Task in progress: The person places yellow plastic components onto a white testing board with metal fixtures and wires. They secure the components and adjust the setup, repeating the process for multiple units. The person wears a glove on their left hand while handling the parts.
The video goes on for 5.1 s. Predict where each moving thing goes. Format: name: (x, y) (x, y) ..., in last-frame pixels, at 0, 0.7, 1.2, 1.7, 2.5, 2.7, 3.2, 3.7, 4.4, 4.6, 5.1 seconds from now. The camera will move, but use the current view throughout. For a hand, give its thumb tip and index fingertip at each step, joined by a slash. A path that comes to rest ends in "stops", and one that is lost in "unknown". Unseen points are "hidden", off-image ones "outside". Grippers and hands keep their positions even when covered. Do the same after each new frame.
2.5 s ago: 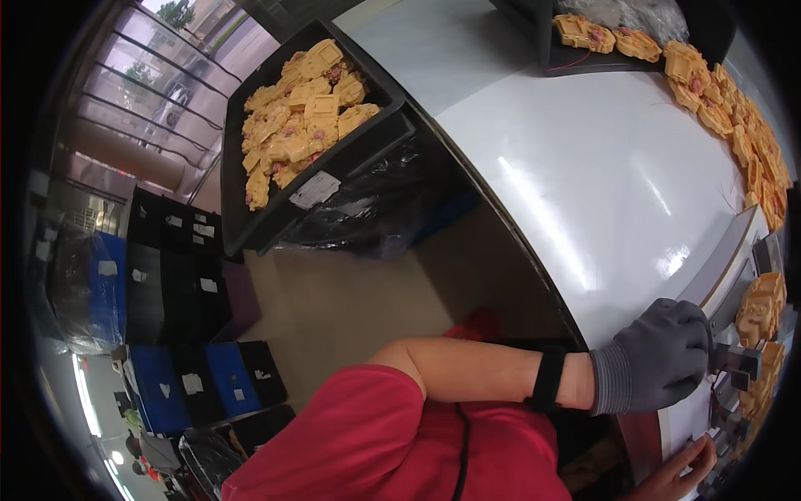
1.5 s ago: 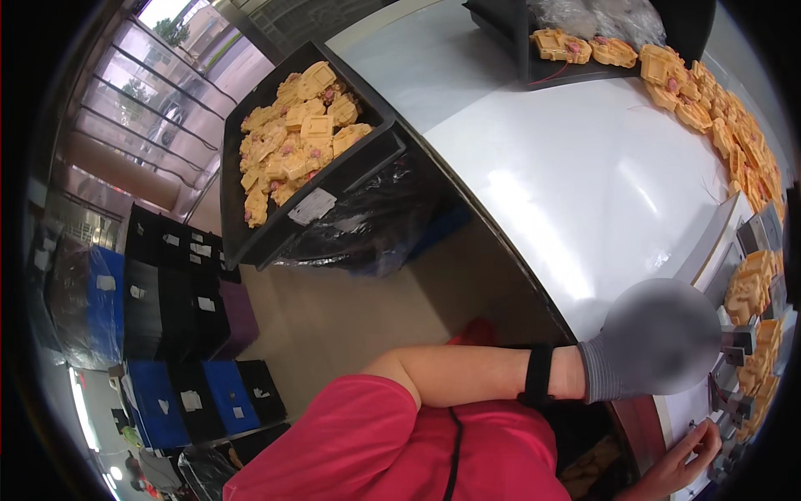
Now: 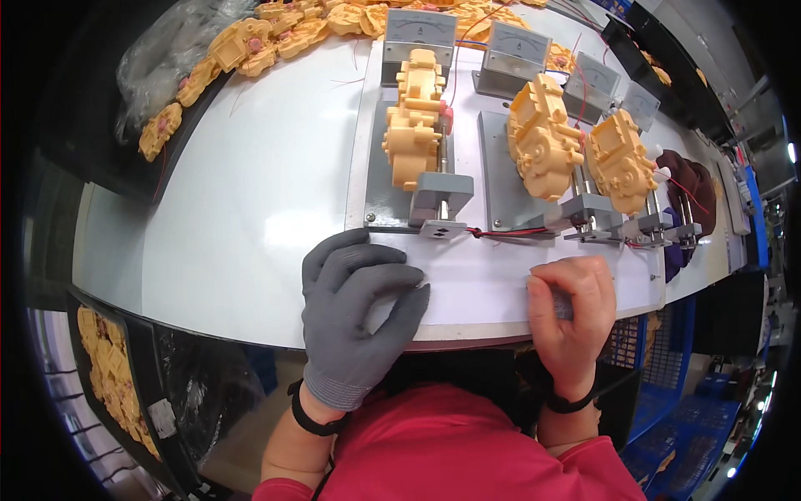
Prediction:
yellow plastic gearbox: (416, 120) (416, 120) (416, 120) (413, 112) (575, 363) (574, 424) hidden hidden hidden hidden hidden
right hand: (527, 280)/(541, 274) (524, 276)/(539, 275) (478, 297)/(507, 263) (383, 295)/(404, 235) (578, 377)/(571, 348) (570, 424)/(571, 425) (606, 364)/(602, 362) (529, 295)/(538, 285) (542, 313)/(554, 290) (531, 313)/(546, 288) (523, 303)/(536, 287)

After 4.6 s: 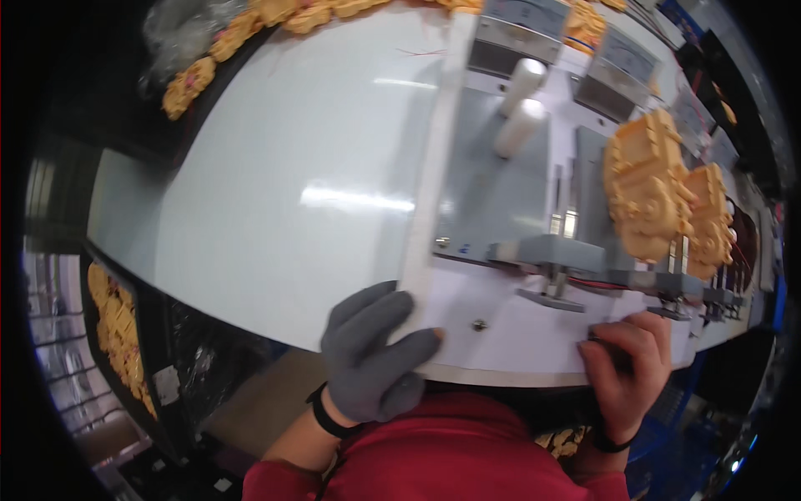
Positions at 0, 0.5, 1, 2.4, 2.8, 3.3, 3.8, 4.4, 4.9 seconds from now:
left hand: (425, 367)/(434, 334) (407, 363)/(412, 327) (410, 363)/(417, 324) (420, 364)/(424, 322) (418, 365)/(422, 322) (419, 362)/(423, 319) (414, 363)/(421, 322) (410, 360)/(419, 322) (405, 351)/(415, 313)
right hand: (577, 350)/(600, 331) (574, 341)/(595, 332) (578, 339)/(597, 337) (582, 339)/(603, 332) (585, 333)/(603, 329) (586, 331)/(605, 324) (585, 331)/(605, 326) (583, 333)/(603, 328) (585, 325)/(602, 323)

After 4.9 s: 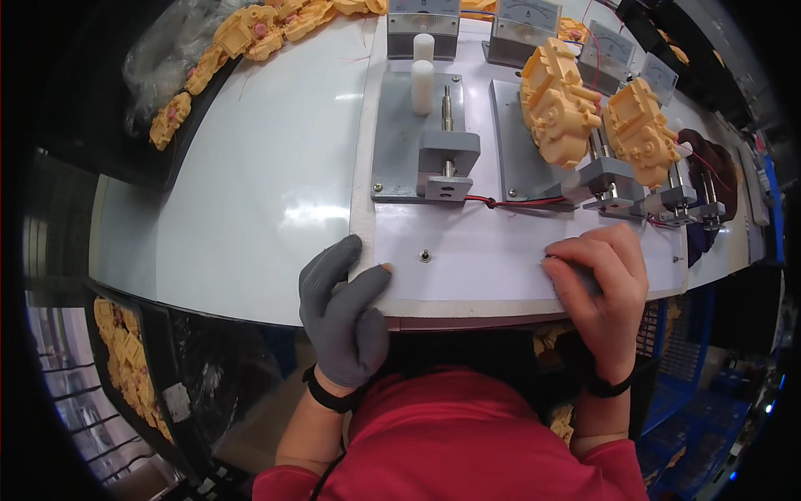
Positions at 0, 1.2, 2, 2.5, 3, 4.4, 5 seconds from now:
yellow plastic gearbox: (558, 104) (558, 104) (579, 202) (583, 289) (633, 342) hidden hidden
left hand: (376, 306)/(380, 270) (367, 294)/(376, 266) (489, 128)/(502, 112) (557, 359)/(630, 274) (353, 322)/(357, 249) (332, 276)/(333, 251) (351, 267)/(349, 238)
right hand: (549, 262)/(562, 253) (567, 254)/(618, 211) (518, 230)/(538, 188) (550, 319)/(651, 256) (633, 341)/(632, 336) (623, 282)/(637, 267) (661, 273)/(660, 264)

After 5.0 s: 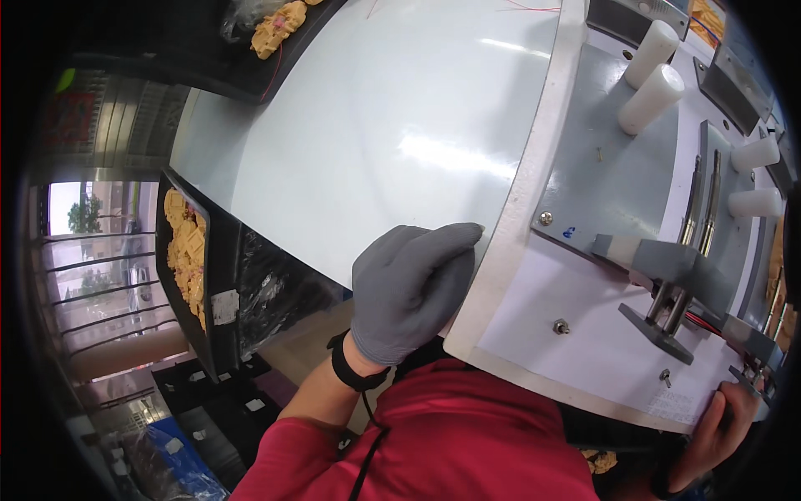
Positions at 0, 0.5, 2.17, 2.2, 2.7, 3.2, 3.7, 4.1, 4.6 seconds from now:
left hand: (458, 258)/(470, 229) (460, 253)/(469, 228) (466, 243)/(472, 221) (466, 243)/(472, 221) (461, 245)/(467, 221) (454, 255)/(453, 220) (441, 260)/(430, 212) (443, 260)/(433, 210) (431, 255)/(415, 208)
right hand: (725, 397)/(729, 388) (723, 393)/(729, 388) (716, 390)/(723, 389) (716, 390)/(723, 389) (720, 395)/(725, 388) (706, 394)/(717, 394) (701, 389)/(714, 390) stops

